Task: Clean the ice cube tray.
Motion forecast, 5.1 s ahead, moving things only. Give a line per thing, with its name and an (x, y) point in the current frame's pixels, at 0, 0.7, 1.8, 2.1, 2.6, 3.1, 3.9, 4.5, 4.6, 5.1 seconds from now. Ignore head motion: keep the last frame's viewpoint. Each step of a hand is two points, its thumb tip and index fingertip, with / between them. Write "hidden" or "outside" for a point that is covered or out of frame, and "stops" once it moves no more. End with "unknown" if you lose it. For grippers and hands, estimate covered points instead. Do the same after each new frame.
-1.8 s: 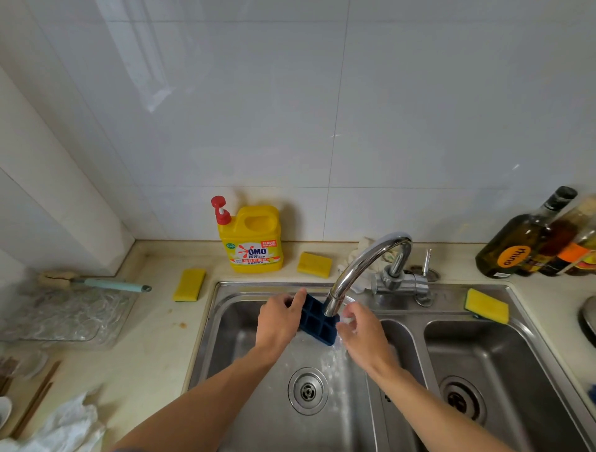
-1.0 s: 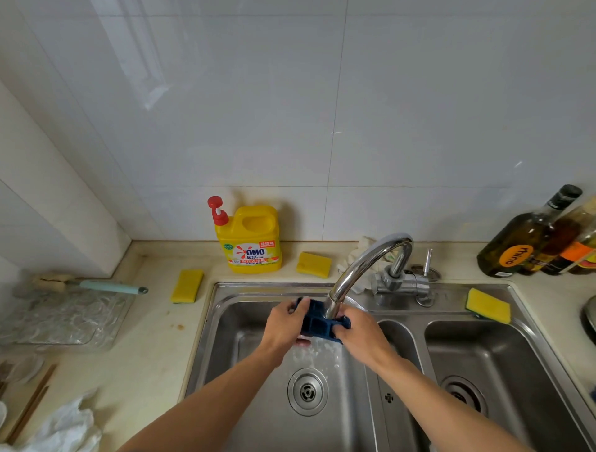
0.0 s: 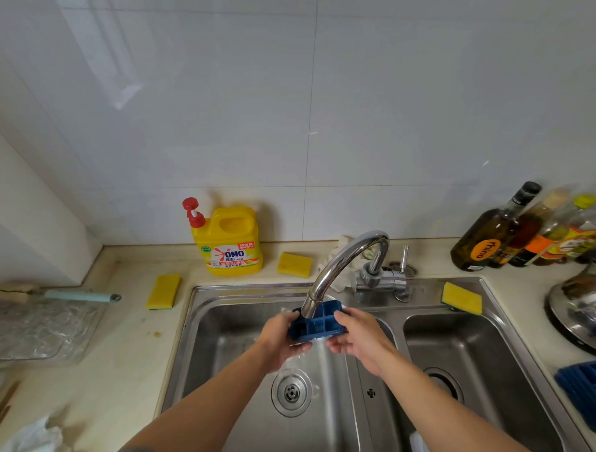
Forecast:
blue ice cube tray: (317, 322) (307, 325) (294, 326) (310, 349) (421, 319) (523, 377) (526, 366) outside outside outside
left hand: (300, 318)/(309, 319) (283, 310)/(294, 316) (269, 300)/(276, 306) (285, 321)/(294, 328) (349, 353)/(355, 365) (430, 363)/(439, 377) (460, 357)/(466, 342) (547, 345)/(555, 348) (563, 348)/(573, 352) (586, 364)/(583, 360)
right hand: (334, 316)/(329, 315) (328, 315)/(321, 318) (322, 311)/(309, 331) (326, 334)/(315, 361) (430, 333)/(436, 318) (534, 389)/(540, 357) (544, 375)/(534, 355) outside outside outside

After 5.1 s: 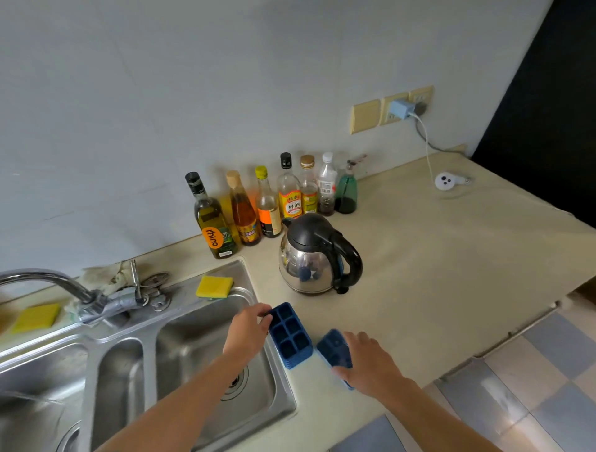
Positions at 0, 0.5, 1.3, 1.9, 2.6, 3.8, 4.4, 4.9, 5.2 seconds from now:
blue ice cube tray: (337, 354) (340, 322) (82, 383) (1, 415) (35, 390) (43, 389) (34, 395) (29, 391) (27, 386)
translucent tray lid: (337, 350) (337, 318) (57, 382) outside outside (125, 433) outside outside hidden
left hand: (268, 315)/(272, 311) (267, 323)/(271, 314) (19, 377)/(81, 362) outside/(10, 398) (18, 373)/(35, 384) (11, 370)/(36, 376) (1, 379)/(16, 385) outside/(16, 384) outside/(6, 394)
right hand: (334, 364)/(343, 334) (331, 341)/(345, 300) (27, 411)/(69, 351) outside outside (157, 448)/(158, 404) (116, 440)/(121, 386) outside/(11, 394) outside

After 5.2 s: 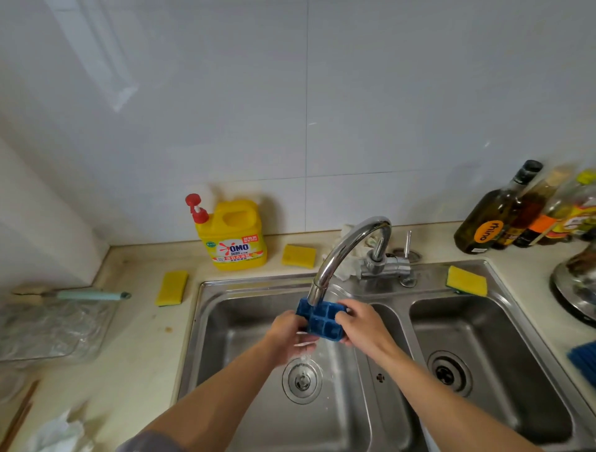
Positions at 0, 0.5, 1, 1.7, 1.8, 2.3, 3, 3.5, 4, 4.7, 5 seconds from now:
blue ice cube tray: (322, 319) (318, 314) (303, 309) (312, 316) (315, 323) (314, 315) (330, 311) (320, 310) (332, 301) (302, 304) (305, 303)
left hand: (305, 326)/(315, 320) (304, 317)/(304, 312) (303, 318)/(292, 309) (303, 316)/(298, 310) (298, 316)/(296, 316) (299, 312)/(303, 312) (310, 313)/(321, 317) (297, 296)/(306, 301) (320, 316)/(324, 303) (283, 306)/(287, 301) (306, 313)/(299, 307)
right hand: (339, 316)/(331, 313) (332, 322)/(327, 320) (317, 311)/(312, 301) (325, 311)/(323, 311) (332, 315)/(328, 314) (325, 302)/(326, 310) (334, 284)/(334, 296) (338, 295)/(332, 302) (344, 283)/(344, 282) (317, 319)/(315, 309) (320, 319)/(320, 307)

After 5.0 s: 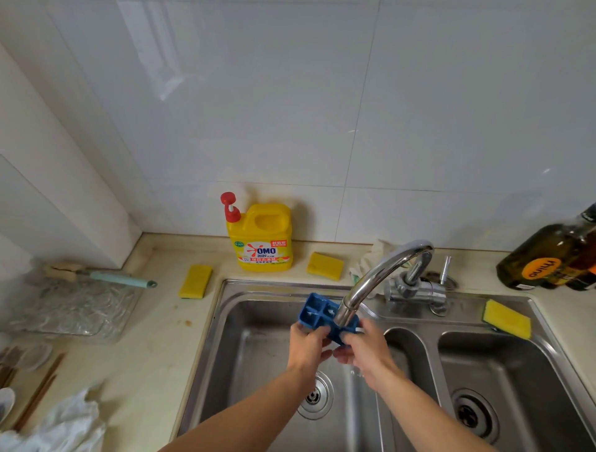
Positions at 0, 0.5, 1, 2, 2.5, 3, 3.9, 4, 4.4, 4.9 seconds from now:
blue ice cube tray: (328, 319) (323, 329) (331, 329) (336, 335) (348, 322) (336, 330) (331, 346) (335, 348) (336, 343) (344, 337)
left hand: (329, 330)/(322, 322) (312, 327)/(315, 315) (327, 351)/(333, 326) (320, 343)/(328, 326) (296, 316)/(313, 336) (297, 317)/(315, 338) (308, 318)/(332, 346) (313, 319)/(338, 347) (333, 319)/(341, 337) (334, 324)/(341, 332)
right hand: (342, 338)/(343, 324) (336, 350)/(332, 340) (345, 347)/(340, 346) (348, 328)/(344, 317) (357, 324)/(360, 312) (347, 330)/(351, 317) (347, 344)/(343, 331) (352, 345)/(346, 332) (388, 326)/(393, 315) (437, 264)/(450, 260)

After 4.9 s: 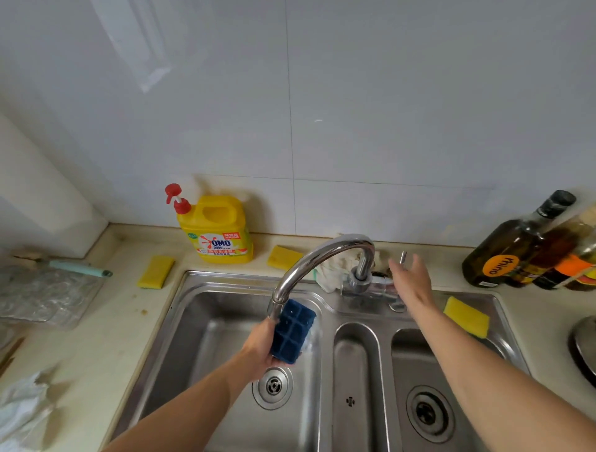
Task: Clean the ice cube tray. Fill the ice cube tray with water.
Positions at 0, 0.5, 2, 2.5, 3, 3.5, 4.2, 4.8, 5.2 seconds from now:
blue ice cube tray: (291, 331) (279, 343) (522, 446) (509, 420) (443, 409) (435, 411) (432, 411) stops
steel kettle with black handle: (585, 349) (585, 349) (585, 349) (585, 349) (585, 349) (585, 349) (585, 349) (585, 349) (587, 333)
left hand: (281, 317)/(289, 326) (283, 323)/(276, 337) (414, 422)/(409, 399) (479, 417)/(483, 393) (432, 389)/(426, 399) (422, 391)/(420, 392) (552, 427)/(555, 426) outside outside
right hand: (387, 259)/(405, 255) (365, 290)/(378, 276) outside/(532, 430) (532, 416)/(520, 429) (526, 450)/(519, 450) (544, 451)/(533, 444) outside outside outside

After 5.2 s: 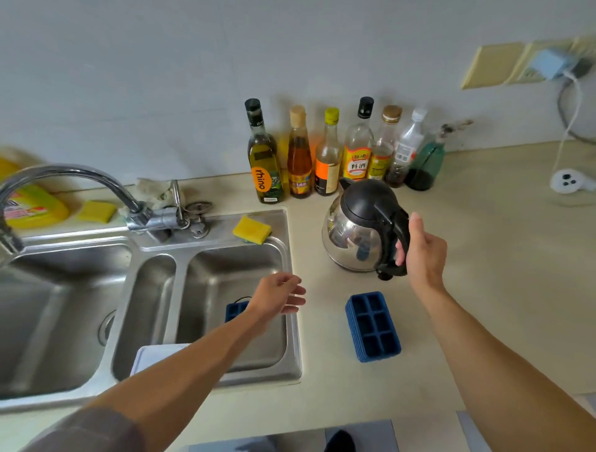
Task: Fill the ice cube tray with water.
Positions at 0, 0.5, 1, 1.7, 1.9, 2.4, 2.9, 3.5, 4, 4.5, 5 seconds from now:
steel kettle with black handle: (363, 227) (340, 228) (279, 269) (262, 331) (262, 332) (260, 333) (262, 336) (263, 344) (261, 344) (260, 343) (267, 338)
left hand: (296, 279)/(302, 283) (250, 275)/(259, 280) (220, 276)/(229, 278) (209, 339)/(228, 343) (209, 341)/(227, 344) (209, 344)/(225, 342) (211, 348)/(224, 343) (217, 359)/(228, 351) (215, 360)/(225, 353) (212, 359)/(221, 354) (218, 350)/(229, 344)
right hand: (415, 215)/(395, 247) (375, 217)/(358, 246) (315, 267)/(295, 301) (284, 333)/(270, 376) (278, 333)/(266, 377) (273, 332)/(262, 374) (278, 338)/(267, 380) (281, 346)/(272, 391) (276, 347)/(269, 390) (276, 339)/(268, 387) (283, 335)/(271, 379)

